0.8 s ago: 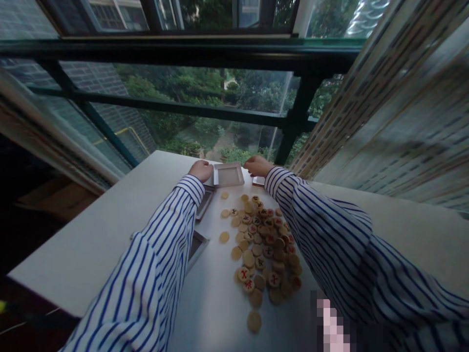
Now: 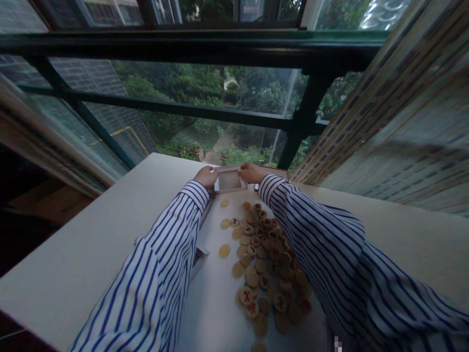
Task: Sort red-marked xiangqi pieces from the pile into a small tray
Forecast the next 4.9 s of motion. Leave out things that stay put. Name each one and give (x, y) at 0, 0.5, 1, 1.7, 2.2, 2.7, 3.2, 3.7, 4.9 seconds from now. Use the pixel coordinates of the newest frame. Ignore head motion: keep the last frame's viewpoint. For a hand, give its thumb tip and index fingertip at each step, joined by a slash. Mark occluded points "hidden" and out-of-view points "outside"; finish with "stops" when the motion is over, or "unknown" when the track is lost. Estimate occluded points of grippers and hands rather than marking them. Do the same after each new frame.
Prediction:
small white tray with brown base: (230, 181) (229, 165) (229, 158) (245, 166) (274, 182) (304, 195) (338, 213) (363, 228) (387, 248)
left hand: (219, 172)/(215, 169) (213, 161)/(212, 154) (209, 158)/(207, 147) (215, 164)/(212, 150) (238, 172)/(232, 161) (263, 185)/(255, 172) (296, 207)/(289, 189) (323, 221)/(313, 202) (346, 239)/(337, 224)
right hand: (238, 175)/(237, 171) (245, 161)/(240, 160) (254, 155)/(245, 149) (273, 164)/(269, 153) (305, 181)/(301, 167) (335, 197)/(329, 181) (363, 216)/(355, 198) (393, 232)/(379, 210) (418, 256)/(399, 232)

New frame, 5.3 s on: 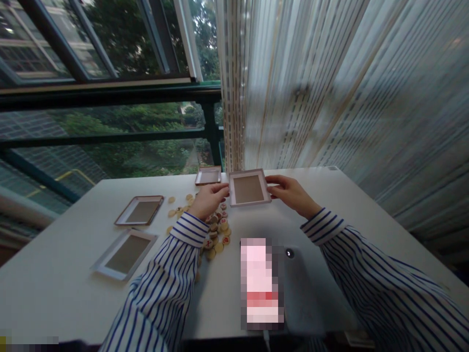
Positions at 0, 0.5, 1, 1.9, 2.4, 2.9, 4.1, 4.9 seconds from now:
small white tray with brown base: (248, 188) (255, 195) (258, 199) (259, 209) (260, 212) stops
left hand: (233, 189)/(233, 187) (239, 195)/(242, 194) (243, 200)/(245, 200) (246, 209)/(247, 215) (248, 211)/(248, 209) (244, 217)/(250, 209) (248, 228)/(251, 221) (211, 216)/(209, 204)
right hand: (267, 189)/(262, 181) (272, 195)/(268, 187) (276, 201)/(270, 193) (276, 213)/(269, 204) (277, 216)/(269, 207) (278, 218)/(271, 209) (282, 228)/(273, 216) (281, 222)/(276, 212)

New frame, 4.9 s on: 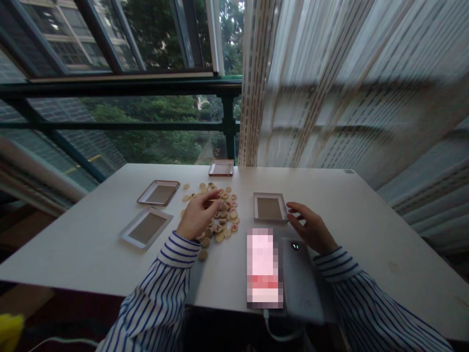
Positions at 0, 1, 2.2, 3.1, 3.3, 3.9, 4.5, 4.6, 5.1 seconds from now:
red-marked wooden xiangqi piece: hidden (197, 231) (197, 231) (191, 231) (186, 233) (183, 232) stops
red-marked wooden xiangqi piece: hidden hidden hidden hidden hidden hidden (204, 223) (198, 222) (188, 218)
left hand: (224, 201)/(222, 191) (189, 219)/(191, 213) (197, 234)/(197, 223) (192, 233)/(192, 225) (187, 235)/(187, 227) (184, 235)/(185, 228) (183, 234)/(184, 227) (182, 235)/(184, 227) (181, 235)/(180, 225)
right hand: (289, 216)/(285, 206) (259, 230)/(253, 220) (217, 236)/(213, 233) (212, 231)/(209, 228) (213, 231)/(211, 228) (218, 230)/(220, 230) (204, 229)/(209, 225) (196, 226)/(202, 224) (183, 221)/(188, 218)

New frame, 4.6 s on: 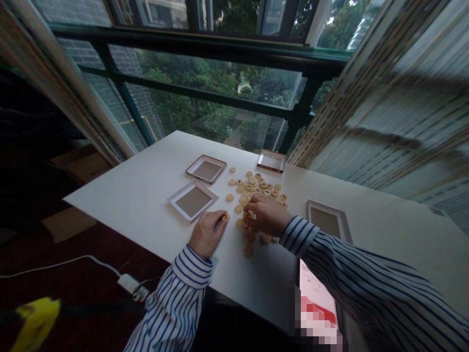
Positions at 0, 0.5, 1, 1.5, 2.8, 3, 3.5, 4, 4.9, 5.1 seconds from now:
red-marked wooden xiangqi piece: (246, 213) (234, 204) stops
red-marked wooden xiangqi piece: hidden hidden hidden hidden (247, 224) (248, 221) (265, 224) (297, 231) (343, 234) (347, 235)
left hand: (227, 220)/(228, 213) (225, 221)/(224, 209) (226, 220)/(226, 211) (226, 221)/(228, 212) (233, 226)/(235, 218) (237, 224)/(238, 217) (262, 221)/(263, 218) (296, 228)/(294, 224) (348, 234)/(342, 232) (354, 234)/(348, 232)
right hand: (246, 217)/(249, 217) (230, 207)/(232, 204) (231, 206)/(232, 202) (240, 211)/(240, 207) (247, 226)/(249, 222) (250, 225)/(251, 218) (267, 230)/(267, 221) (300, 239)/(297, 226) (343, 241)/(340, 231) (348, 240)/(344, 231)

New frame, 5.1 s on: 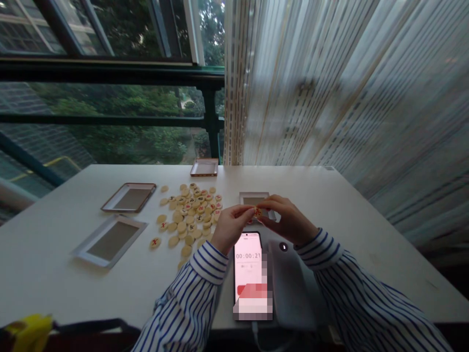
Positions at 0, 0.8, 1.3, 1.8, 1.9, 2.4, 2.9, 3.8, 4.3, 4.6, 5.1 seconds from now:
red-marked wooden xiangqi piece: (257, 212) (261, 205) (266, 205) (267, 207) (268, 209) (266, 214) (267, 215) stops
left hand: (259, 210)/(259, 210) (256, 207)/(258, 205) (253, 217)/(255, 217) (253, 220)/(255, 222) (253, 220)/(255, 222) (253, 220)/(254, 222) (253, 219)/(254, 222) (253, 220)/(255, 222) (253, 220)/(254, 222) (253, 220)/(254, 222) (259, 216)/(262, 218)
right hand: (258, 217)/(256, 210) (262, 211)/(259, 208) (269, 209)/(265, 209) (269, 210)/(267, 211) (268, 211)/(267, 212) (267, 214)/(268, 216) (268, 215)/(268, 217) (271, 215)/(269, 220) (272, 215)/(268, 220) (272, 213)/(268, 215) (276, 209)/(271, 212)

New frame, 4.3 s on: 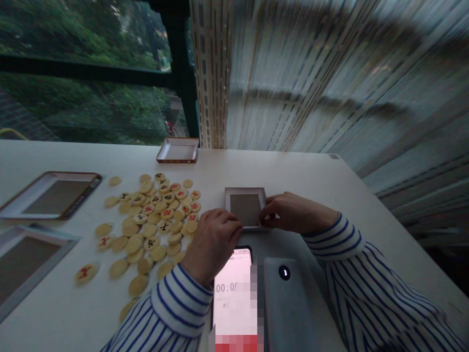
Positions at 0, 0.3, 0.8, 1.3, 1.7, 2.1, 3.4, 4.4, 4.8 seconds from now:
left hand: (243, 229)/(244, 230) (242, 229)/(244, 230) (250, 223)/(255, 224) (265, 221)/(262, 224) (270, 223)/(264, 226) (269, 224)/(263, 227) (271, 224)/(263, 227) (257, 221)/(258, 221) (243, 230)/(243, 226)
right hand: (268, 222)/(263, 227) (268, 219)/(262, 219) (273, 213)/(266, 215) (274, 216)/(269, 218) stops

